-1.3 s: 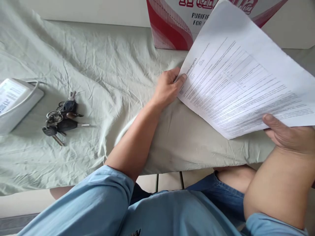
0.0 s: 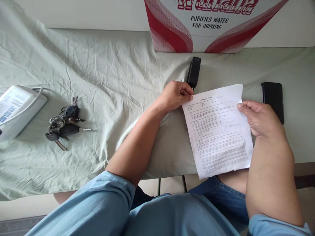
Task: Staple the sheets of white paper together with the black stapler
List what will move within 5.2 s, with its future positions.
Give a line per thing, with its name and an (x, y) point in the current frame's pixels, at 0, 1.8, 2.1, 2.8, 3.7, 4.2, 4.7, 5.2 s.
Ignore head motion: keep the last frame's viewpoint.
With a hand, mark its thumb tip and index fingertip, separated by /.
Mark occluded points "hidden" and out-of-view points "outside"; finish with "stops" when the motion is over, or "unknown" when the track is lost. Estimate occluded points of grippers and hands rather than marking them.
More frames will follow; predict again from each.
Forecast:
stack of white printed sheets: (218, 130) (217, 125) (216, 125) (218, 121) (225, 118) (216, 113) stops
black stapler: (194, 72) (194, 72) (194, 72) (196, 69) (194, 60) stops
left hand: (190, 99)/(192, 97) (184, 89)/(189, 91) (181, 89)/(185, 84) (183, 89)/(196, 76) (206, 75)/(194, 98) (206, 77)/(180, 92) (190, 68)/(194, 79) (198, 75)/(197, 84)
right hand: (231, 107)/(237, 110) (234, 101)/(236, 103) unknown

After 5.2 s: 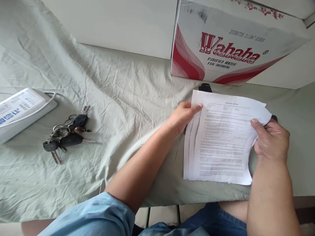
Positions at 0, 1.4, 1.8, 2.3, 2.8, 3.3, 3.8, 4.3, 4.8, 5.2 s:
stack of white printed sheets: (222, 137) (220, 100) (267, 84) (257, 100) (255, 116) (258, 117) (234, 122) (220, 162) (220, 152) (219, 150)
black stapler: (205, 88) (205, 88) (205, 88) (205, 88) (205, 88) (205, 88) (205, 88) (205, 88) (205, 88) (212, 97)
left hand: (210, 103)/(207, 108) (187, 81)/(187, 86) (198, 93)/(192, 84) (188, 107)/(192, 100) (194, 109)/(191, 107) (203, 103)/(194, 104) (208, 101)/(190, 111) (207, 124)/(203, 126) (193, 112)/(200, 103) (190, 114)/(212, 103)
right hand: (249, 119)/(254, 120) (275, 119)/(246, 118) (261, 128)/(283, 108) (264, 141)/(294, 119) unknown

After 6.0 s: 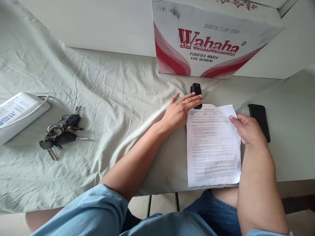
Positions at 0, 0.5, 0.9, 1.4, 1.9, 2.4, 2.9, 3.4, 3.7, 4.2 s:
stack of white printed sheets: (214, 146) (213, 145) (218, 151) (212, 137) (209, 133) (212, 132) (211, 133) (214, 133) (212, 132) (211, 130)
black stapler: (196, 96) (196, 96) (197, 97) (194, 88) stops
left hand: (181, 110)/(202, 102) (181, 112)/(202, 103) (187, 101)/(195, 95) (199, 104)/(182, 108) (190, 87)/(190, 101) (197, 95)/(192, 101) (191, 87)/(192, 104) (196, 93)/(194, 107) (197, 94)/(195, 107) (199, 96)/(191, 107)
right hand: (226, 115)/(228, 118) (226, 117)/(228, 118) (238, 125)/(237, 123) (231, 115)/(233, 113) (233, 113)/(236, 111) (238, 111)/(245, 109) (238, 110)/(244, 108) (247, 109)/(254, 110) (243, 109)/(250, 109) (244, 107)/(249, 109)

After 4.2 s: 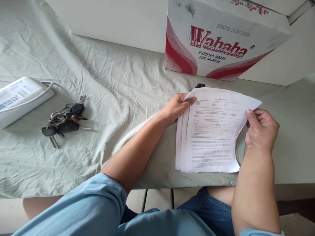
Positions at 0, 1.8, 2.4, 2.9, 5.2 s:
stack of white printed sheets: (213, 130) (248, 107) (228, 137) (222, 139) hidden
black stapler: (200, 86) (200, 86) (200, 86) (200, 86) (200, 97)
left hand: (204, 95)/(195, 106) (193, 100)/(192, 99) (210, 108)/(192, 114) (210, 108)/(197, 110) (186, 111)/(201, 104)
right hand: (246, 109)/(250, 112) (250, 131)/(259, 119) (257, 132)/(255, 123) (248, 122)/(243, 122) unknown

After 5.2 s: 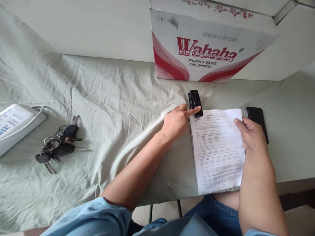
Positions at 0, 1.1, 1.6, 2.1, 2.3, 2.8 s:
black stapler: (195, 104) (194, 92) stops
left hand: (183, 118)/(198, 108) (199, 103)/(188, 114) (193, 94)/(189, 112) (199, 102)/(190, 116) (196, 99)/(187, 113) (196, 97)/(190, 111)

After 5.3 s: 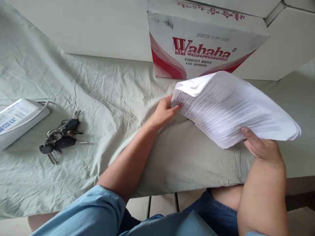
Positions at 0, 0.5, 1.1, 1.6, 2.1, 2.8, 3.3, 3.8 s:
stack of white printed sheets: (231, 109) (215, 125) (207, 149) (211, 149) (213, 147) (210, 141) (208, 136) (206, 136)
black stapler: (190, 89) (190, 89) (190, 89) (190, 89) (193, 100) (191, 91) stops
left hand: (184, 104)/(183, 102) (191, 101)/(181, 111) (190, 117)/(190, 118) (183, 115)/(188, 108) (179, 110)/(197, 108) (185, 101)/(190, 98) (197, 110)/(179, 114) unknown

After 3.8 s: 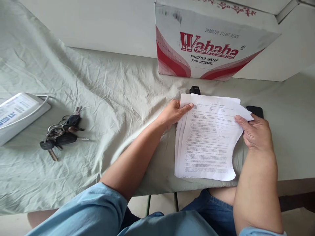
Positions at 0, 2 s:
stack of white printed sheets: (208, 136) (239, 94)

